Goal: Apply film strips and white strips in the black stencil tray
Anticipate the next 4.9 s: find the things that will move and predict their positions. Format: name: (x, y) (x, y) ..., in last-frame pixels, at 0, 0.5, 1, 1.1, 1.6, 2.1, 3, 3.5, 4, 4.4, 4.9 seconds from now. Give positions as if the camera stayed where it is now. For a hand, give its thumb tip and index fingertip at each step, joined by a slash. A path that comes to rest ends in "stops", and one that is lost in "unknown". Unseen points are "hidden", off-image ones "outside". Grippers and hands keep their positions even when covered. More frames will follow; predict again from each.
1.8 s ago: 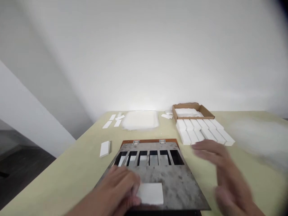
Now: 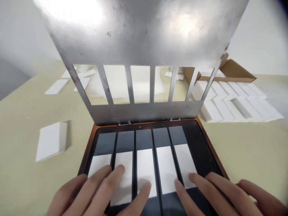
white strip: (98, 173) (98, 173) (98, 173) (98, 173) (98, 173) (98, 173) (101, 184) (105, 182) (101, 186) (102, 183) (105, 182)

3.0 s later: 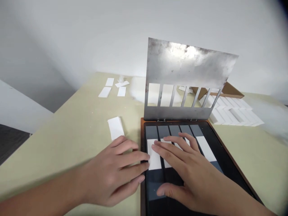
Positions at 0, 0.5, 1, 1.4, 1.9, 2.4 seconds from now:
left hand: (139, 173)/(152, 168) (138, 174)/(152, 168) outside/(159, 193) (147, 204)/(155, 174) (143, 185)/(153, 171) (140, 189)/(151, 170)
right hand: (159, 187)/(153, 150) (158, 187)/(152, 152) (160, 164)/(153, 149) (153, 176)/(151, 144) (153, 177)/(146, 140) (155, 164)/(147, 143)

